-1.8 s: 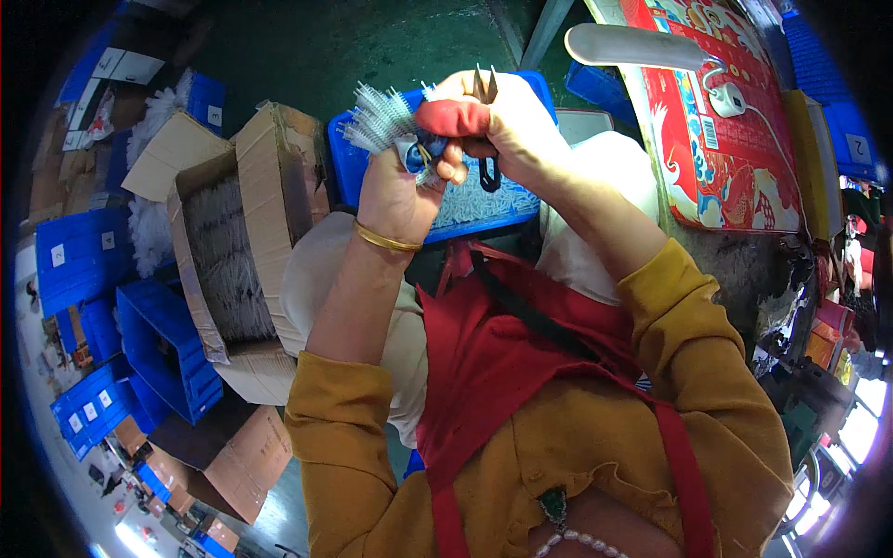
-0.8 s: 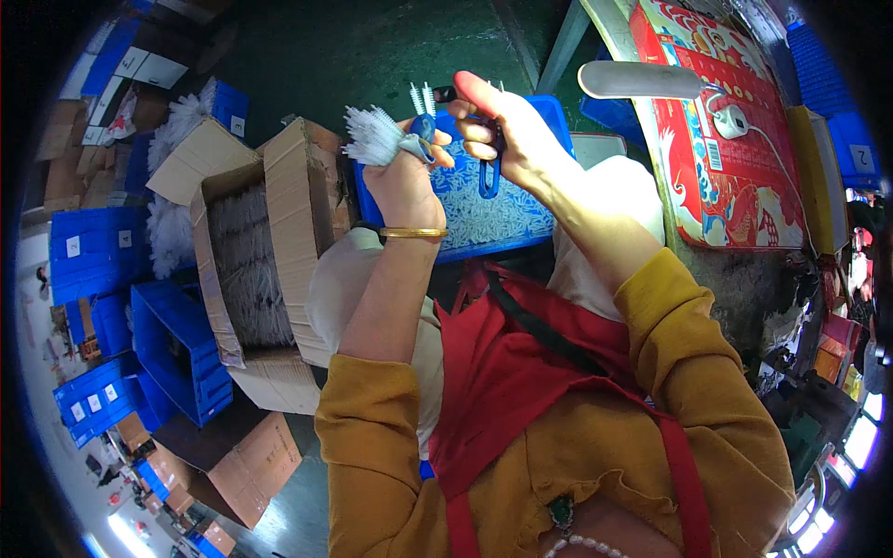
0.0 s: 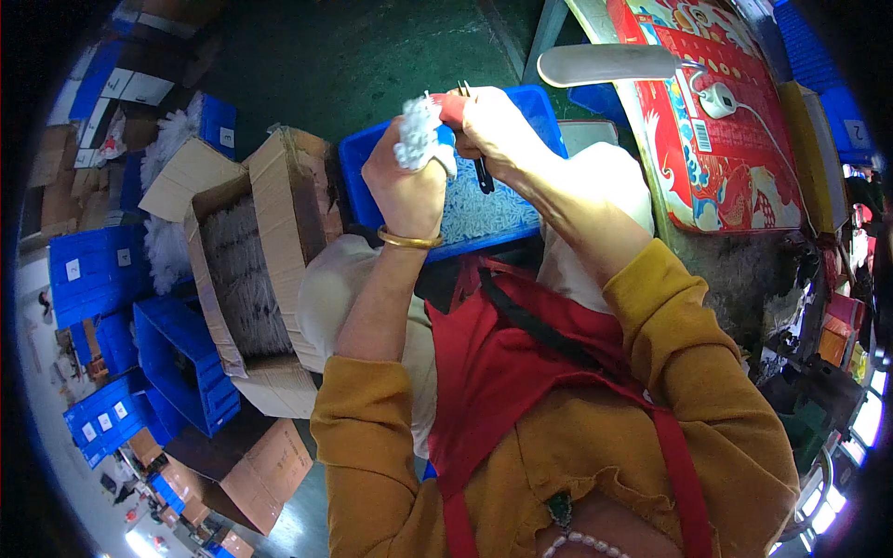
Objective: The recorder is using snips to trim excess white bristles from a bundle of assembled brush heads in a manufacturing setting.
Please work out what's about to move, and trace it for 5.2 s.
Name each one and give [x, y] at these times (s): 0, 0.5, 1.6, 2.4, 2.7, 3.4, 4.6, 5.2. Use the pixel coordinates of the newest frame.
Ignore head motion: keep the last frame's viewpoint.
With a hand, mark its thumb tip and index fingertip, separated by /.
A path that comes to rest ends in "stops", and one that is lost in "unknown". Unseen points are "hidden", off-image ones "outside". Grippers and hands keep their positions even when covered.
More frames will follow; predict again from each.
bundle of small white bristle brushes: [416, 135] [371, 136] [385, 153] [369, 149] [397, 137] [296, 151] [317, 143] [368, 147]
blue-handled thread snips: [474, 139] [477, 109] [484, 159] [486, 142] [475, 120] [437, 242] [466, 107] [469, 131]
left hand: [430, 138]/[427, 122] [403, 136]/[416, 131] [407, 158]/[437, 159] [407, 145]/[425, 139] [409, 144]/[428, 136] [328, 144]/[327, 152] [350, 123]/[381, 123] [388, 135]/[421, 140]
right hand: [434, 101]/[433, 126] [428, 112]/[431, 117] [445, 138]/[446, 139] [437, 104]/[450, 123] [437, 126]/[431, 121] [396, 184]/[402, 200] [435, 93]/[421, 88] [421, 123]/[430, 122]

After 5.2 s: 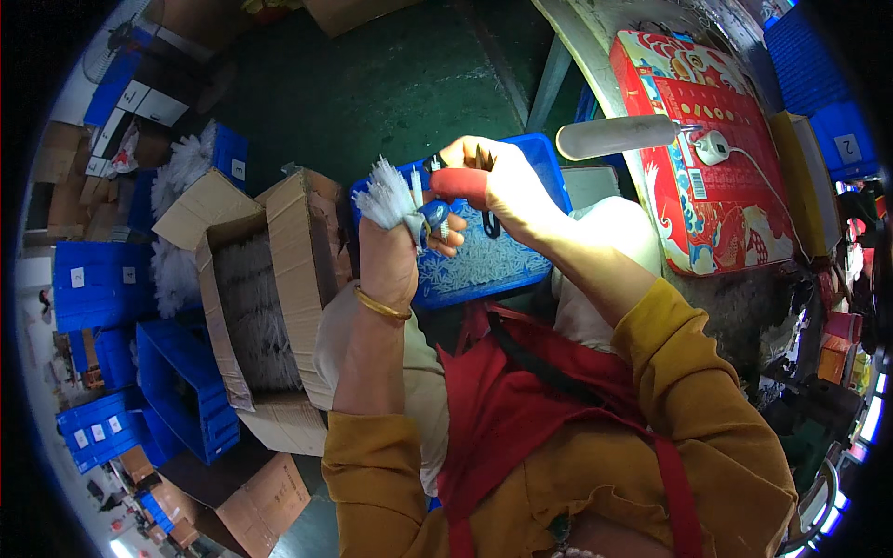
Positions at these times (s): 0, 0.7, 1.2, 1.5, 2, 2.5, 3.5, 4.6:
blue-handled thread snips: [486, 188] [500, 204] [480, 208] [477, 210] [484, 181] [478, 187] [483, 209] [463, 222]
left hand: [409, 189]/[438, 194] [390, 201]/[420, 185] [411, 194]/[432, 187] [422, 198]/[433, 191] [433, 210]/[445, 190] [415, 189]/[434, 179] [405, 197]/[435, 196] [409, 195]/[422, 192]
right hand: [441, 179]/[449, 178] [460, 201]/[449, 182] [449, 183]/[449, 182] [448, 174]/[461, 179] [441, 177]/[444, 185] [448, 197]/[456, 184] [441, 181]/[446, 184] [435, 211]/[449, 199]

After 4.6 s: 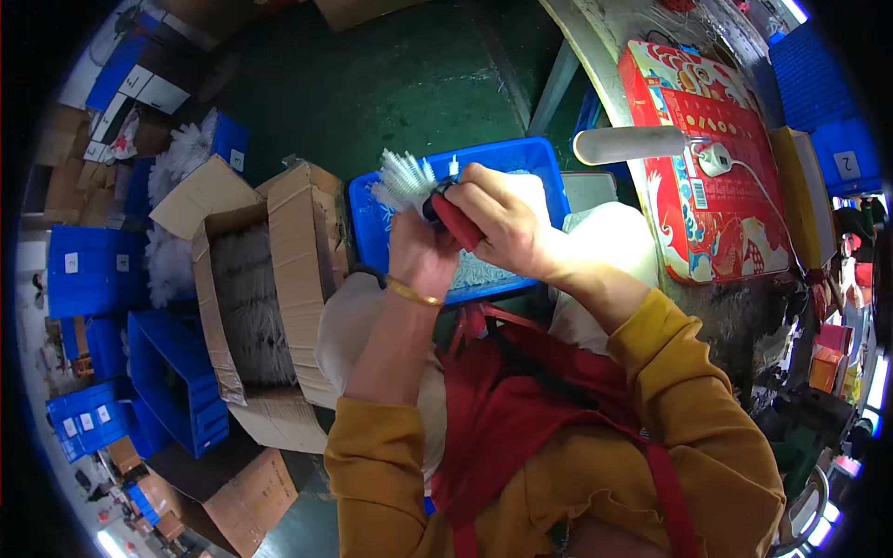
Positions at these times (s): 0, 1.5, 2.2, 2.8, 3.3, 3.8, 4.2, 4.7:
bundle of small white bristle brushes: [407, 186] [404, 191] [392, 186] [402, 192] [403, 187] [420, 191] [405, 192] [385, 181]
blue-handled thread snips: [472, 216] [500, 179] [486, 189] [500, 206] [490, 213] [504, 205] [493, 172] [479, 214]
left hand: [417, 187]/[430, 184] [437, 206]/[450, 191] [419, 192]/[437, 186] [427, 192]/[448, 184] [431, 189]/[446, 184] [444, 204]/[460, 199] [434, 189]/[448, 184] [421, 194]/[439, 188]
right hand: [445, 203]/[459, 193] [457, 175]/[465, 182] [458, 201]/[457, 189] [459, 200]/[468, 190] [461, 173]/[460, 174] [452, 177]/[454, 181] [457, 172]/[466, 175] [450, 213]/[456, 199]

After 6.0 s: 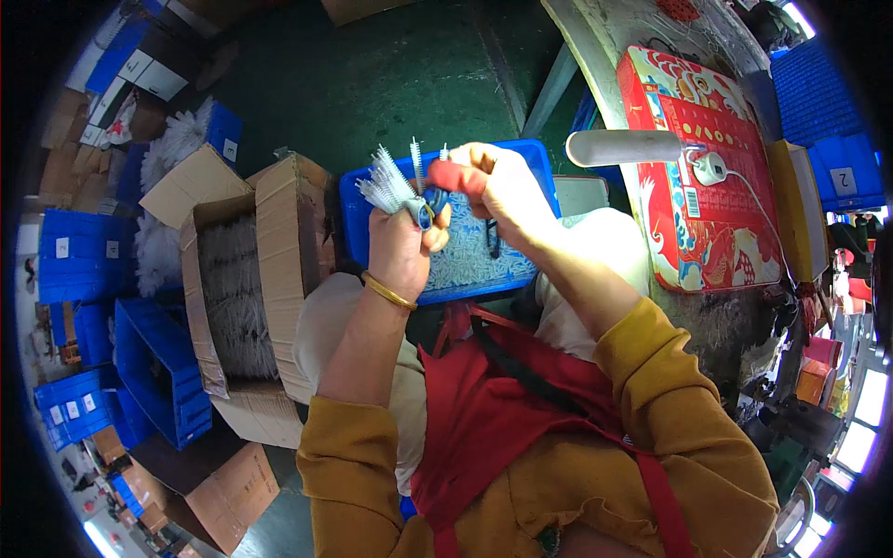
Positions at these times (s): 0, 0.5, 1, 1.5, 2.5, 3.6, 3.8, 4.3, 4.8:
bundle of small white bristle brushes: [392, 187] [402, 192] [377, 194] [379, 191] [419, 196] [400, 196] [401, 192] [380, 193] [383, 197]
blue-handled thread snips: [488, 209] [501, 193] [457, 223] [485, 206] [492, 196] [488, 202] [480, 183] [496, 207] [473, 222]
left hand: [428, 194]/[436, 191] [434, 198]/[445, 197] [407, 204]/[421, 188] [404, 188]/[426, 184] [445, 220]/[466, 221] [439, 204]/[453, 186] [431, 201]/[442, 182] [405, 206]/[432, 197] [403, 193]/[431, 189]
right hand: [451, 166]/[460, 170] [449, 173]/[458, 182] [433, 225]/[434, 211] [443, 200]/[436, 179] [448, 174]/[444, 177] [450, 170]/[459, 178] [444, 197]/[453, 183] [466, 167]/[463, 172] [441, 202]/[438, 197]

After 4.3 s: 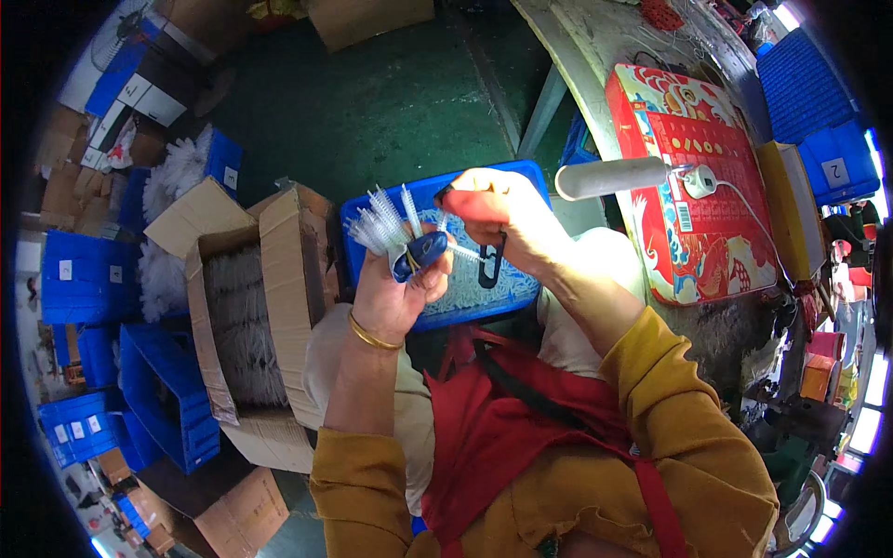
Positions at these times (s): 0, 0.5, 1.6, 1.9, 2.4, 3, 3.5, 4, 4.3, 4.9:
bundle of small white bristle brushes: [382, 227] [385, 230] [390, 219] [401, 206] [405, 211] [395, 227] [377, 218] [388, 225] [390, 227] [406, 224]
blue-handled thread snips: [493, 237] [472, 251] [494, 212] [464, 195] [468, 179] [487, 183] [474, 223] [473, 192] [479, 189] [470, 184]
left hand: [407, 240]/[432, 229] [403, 226]/[430, 220] [422, 221]/[438, 225] [428, 216]/[446, 211] [427, 229]/[451, 225] [433, 234]/[447, 230] [405, 227]/[427, 217] [404, 222]/[425, 216] [418, 228]/[433, 226] [429, 236]/[446, 226]
right hand: [462, 200]/[460, 204] [440, 234]/[437, 228] [500, 125]/[491, 152] [469, 126]/[451, 143] [443, 196]/[437, 200] [450, 204]/[458, 205] [445, 233]/[447, 216] [446, 224]/[443, 215] [433, 213]/[442, 214] [437, 201]/[445, 215]

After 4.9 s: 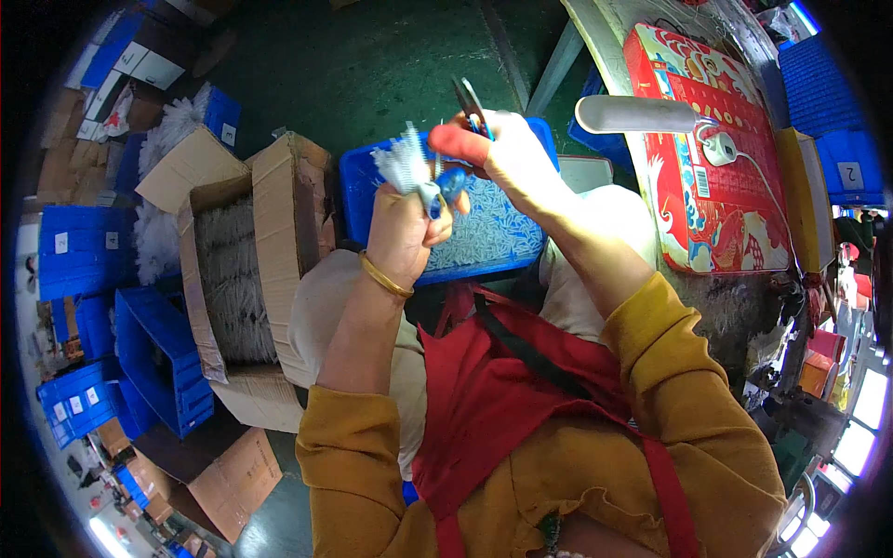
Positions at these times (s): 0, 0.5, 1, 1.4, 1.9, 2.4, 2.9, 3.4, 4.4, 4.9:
bundle of small white bristle brushes: [406, 165] [368, 158] [370, 160] [385, 168] [389, 161] [409, 161] [391, 168] [369, 164] [392, 161] [378, 166]
blue-handled thread snips: [479, 123] [459, 198] [475, 136] [485, 129] [504, 115] [482, 125] [494, 125] [498, 124] [492, 117] [479, 124]
left hand: [431, 178]/[450, 168] [400, 170]/[424, 156] [395, 153]/[421, 147] [417, 166]/[435, 160] [421, 167]/[442, 161] [431, 179]/[450, 174] [425, 175]/[445, 166] [403, 165]/[435, 164] [425, 174]/[443, 164] [412, 166]/[431, 154]
right hand: [441, 138]/[449, 155] [435, 194]/[439, 176] [447, 173]/[447, 160] [448, 150]/[450, 154] [461, 129]/[464, 139] [448, 147]/[446, 159] [455, 142]/[460, 149] [455, 147]/[452, 148] [450, 138]/[465, 138] [450, 139]/[452, 151]

